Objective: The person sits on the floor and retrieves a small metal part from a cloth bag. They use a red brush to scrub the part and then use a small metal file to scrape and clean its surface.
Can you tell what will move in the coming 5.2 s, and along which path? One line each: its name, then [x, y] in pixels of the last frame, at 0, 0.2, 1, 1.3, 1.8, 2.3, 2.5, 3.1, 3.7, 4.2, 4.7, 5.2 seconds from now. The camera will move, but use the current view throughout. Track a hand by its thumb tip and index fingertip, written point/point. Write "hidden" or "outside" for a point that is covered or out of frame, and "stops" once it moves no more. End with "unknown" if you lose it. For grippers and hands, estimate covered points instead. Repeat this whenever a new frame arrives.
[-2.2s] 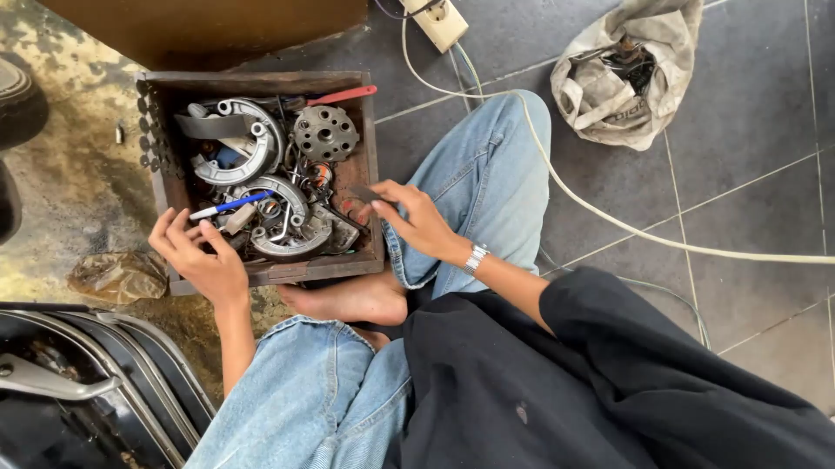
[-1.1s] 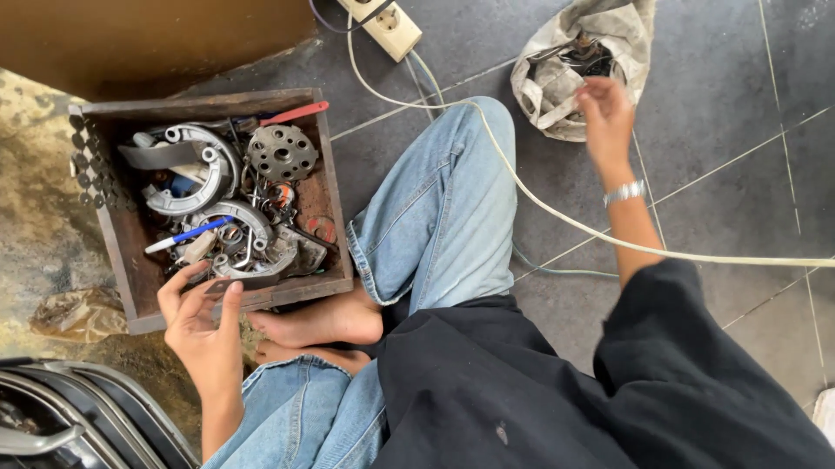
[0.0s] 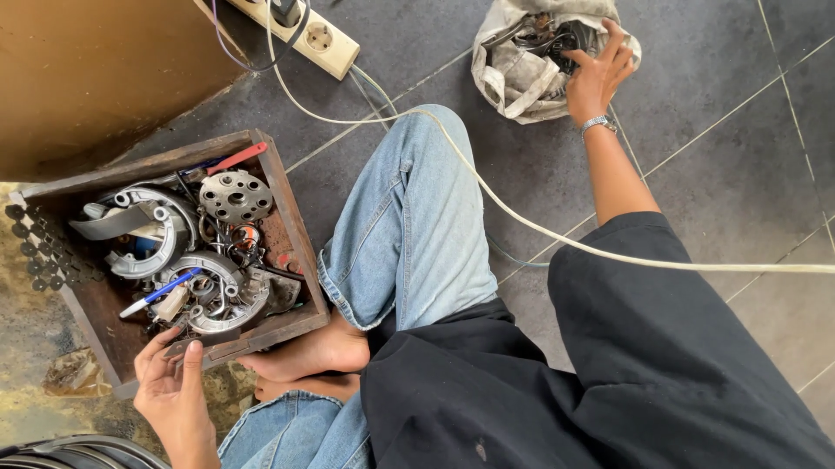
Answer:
small flat dark metal file: [209, 339] [210, 340] [233, 348] [234, 349] [235, 353] [234, 355] [232, 357] [231, 357] [217, 362] [216, 361] [213, 363] [208, 367]
thin shiny metal ring: hidden hidden hidden hidden hidden [562, 49] [573, 49] [612, 44] [569, 24] [544, 10] hidden hidden
left hand: [198, 347]/[191, 342] [199, 348]/[192, 342] [224, 353]/[225, 349] [226, 352]/[225, 347] [224, 354]/[226, 356] [223, 357]/[225, 353] [221, 358]/[224, 354] [218, 358]/[221, 357] [199, 362]/[204, 356] [198, 362]/[203, 356] [194, 363]/[200, 358] [189, 367]/[195, 361]
right hand: [586, 71]/[564, 57] [587, 67]/[565, 39] [559, 50]/[566, 41] [553, 48]/[570, 37] [572, 45]/[574, 44] [558, 61]/[565, 47] [560, 62]/[563, 44] [591, 38]/[602, 23] [557, 39]/[569, 24] [566, 28]/[562, 16] [574, 59]/[568, 57] [578, 53]/[574, 50]

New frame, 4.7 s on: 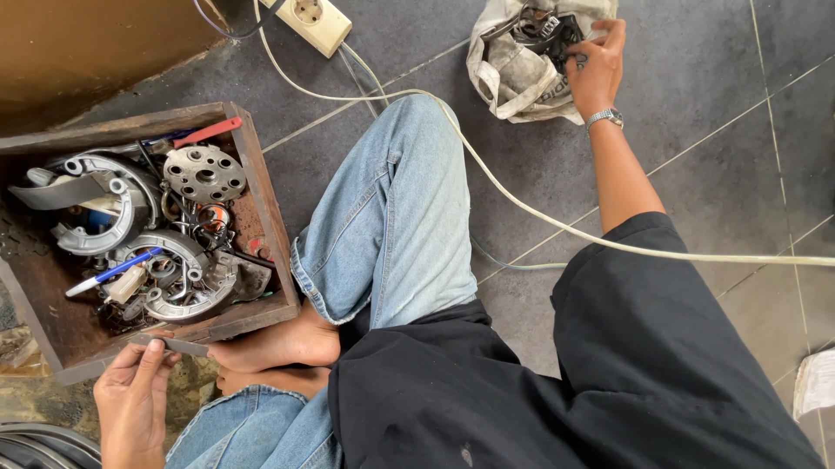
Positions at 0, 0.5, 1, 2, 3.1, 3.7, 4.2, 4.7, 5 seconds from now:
small flat dark metal file: [175, 345] [169, 349] [166, 347] [163, 349] stops
left hand: [153, 344]/[161, 339] [148, 348]/[155, 342] [143, 347]/[149, 343] [137, 348]/[147, 348] [138, 342]/[148, 340] [135, 342]/[149, 337] stops
right hand: [575, 61]/[569, 59] [578, 56]/[575, 52] [571, 70]/[572, 63] [567, 73]/[553, 71] [544, 86]/[542, 68] [540, 94]/[583, 60] [541, 111]/[558, 81] [539, 69]/[550, 70] [533, 71]/[546, 66]

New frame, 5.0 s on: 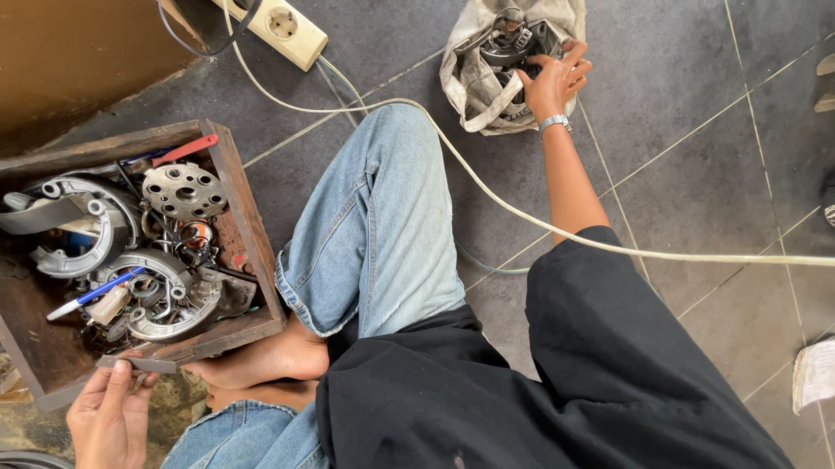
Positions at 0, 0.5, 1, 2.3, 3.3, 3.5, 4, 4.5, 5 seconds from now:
dirty white cloth bag: [511, 63] [510, 58] [492, 47] stops
small flat dark metal file: [144, 363] [141, 366] [148, 369] [164, 386] [162, 382] [165, 380] [167, 379] [170, 377] [174, 386]
round rusty metal washer: hidden hidden [565, 107] outside outside outside outside outside [106, 432]
left hand: [117, 365]/[131, 360] [114, 367]/[125, 365] [125, 372]/[131, 363] [152, 379]/[154, 389] [156, 380]/[150, 389] [158, 378]/[153, 384] stops
right hand: [516, 71]/[529, 66] [531, 83]/[536, 76] [592, 114]/[562, 82] outside outside/[11, 466] outside/[14, 461] outside/[43, 448] outside/[61, 438] [169, 416]/[149, 371]

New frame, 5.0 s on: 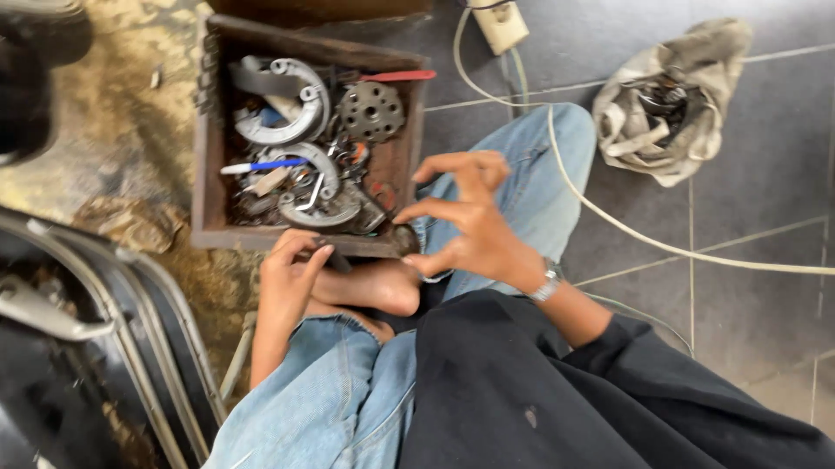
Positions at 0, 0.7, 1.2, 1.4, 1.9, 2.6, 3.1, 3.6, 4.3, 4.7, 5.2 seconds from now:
dirty white cloth bag: [665, 107] [665, 107] [665, 107] [665, 107] [683, 114] [688, 123] [683, 120] [681, 117] [677, 121] stops
small flat dark metal file: [334, 257] [326, 247] [318, 240] [311, 236] [308, 234] [298, 232] stops
round rusty metal washer: [406, 240] [650, 132] [737, 94] [734, 96] [742, 91] stops
left hand: [331, 247]/[319, 248] [319, 242]/[314, 254] [308, 232]/[304, 245] [300, 228]/[299, 238] [296, 226]/[298, 230] [286, 224]/[288, 224] [285, 225]/[288, 228] [286, 222]/[288, 227] [284, 224]/[286, 225] stops
right hand: [395, 263]/[400, 220] [656, 189]/[653, 179] [727, 93]/[738, 98] [716, 100]/[745, 88] [693, 130]/[694, 131] [660, 160]/[690, 138] [628, 160]/[657, 135] [687, 143]/[705, 123] [688, 144]/[703, 130] [690, 159]/[720, 148] [713, 166]/[732, 151]

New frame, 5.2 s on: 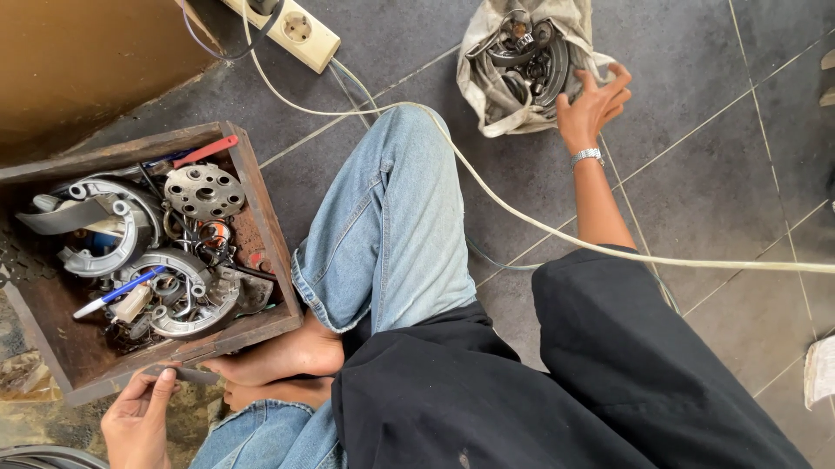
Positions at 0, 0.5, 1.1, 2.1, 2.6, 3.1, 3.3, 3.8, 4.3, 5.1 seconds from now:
dirty white cloth bag: [528, 65] [524, 62] [556, 50] [539, 53] [526, 78] [539, 236] [546, 241] [548, 230] [554, 184] [543, 180]
small flat dark metal file: [187, 374] [183, 375] [183, 375] [194, 366] [197, 363] hidden hidden hidden [200, 271] [200, 271]
left hand: [169, 376]/[172, 371] [164, 376]/[168, 378] [162, 377]/[167, 381] [174, 367]/[179, 368] [179, 363]/[183, 373] [179, 308]/[164, 301] [176, 298]/[163, 291] [341, 267]/[347, 259] [527, 192]/[501, 186] [503, 183]/[504, 179]
right hand: [566, 98]/[574, 76] [589, 21]/outside [603, 40]/outside [500, 108]/[515, 80] [513, 158]/[515, 159] [550, 330]/[545, 299] [569, 277]/[565, 255] [552, 215]/[554, 216] [570, 153]/[590, 143] [555, 152]/[553, 151]

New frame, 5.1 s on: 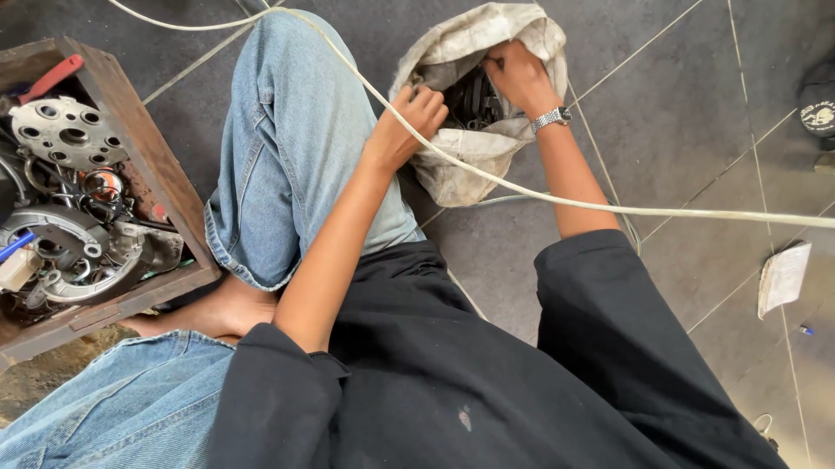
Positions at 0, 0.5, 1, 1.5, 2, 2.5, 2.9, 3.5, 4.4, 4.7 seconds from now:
dirty white cloth bag: [479, 102] [462, 100] [457, 100] [461, 107] [455, 111] [455, 111] [457, 106] [453, 108] [458, 100] [456, 96]
short dark metal shaft: hidden hidden hidden hidden hidden hidden [442, 126] [437, 105] [433, 82] [433, 82]
left hand: [429, 108]/[430, 104] [399, 100]/[397, 82] [424, 117]/[432, 99] [406, 116]/[407, 94] [405, 120]/[407, 94] [404, 119]/[402, 107] [408, 122]/[402, 116] [404, 123]/[404, 109] [427, 191]/[422, 165] [439, 190]/[433, 164]
right hand: [489, 65]/[488, 64] [475, 60]/[468, 53] [475, 107]/[457, 88] [455, 132]/[463, 109] [449, 81]/[458, 75] [456, 85]/[462, 80] [489, 116]/[493, 110] [465, 109]/[486, 67] [467, 127]/[473, 77] [472, 96]/[471, 70]

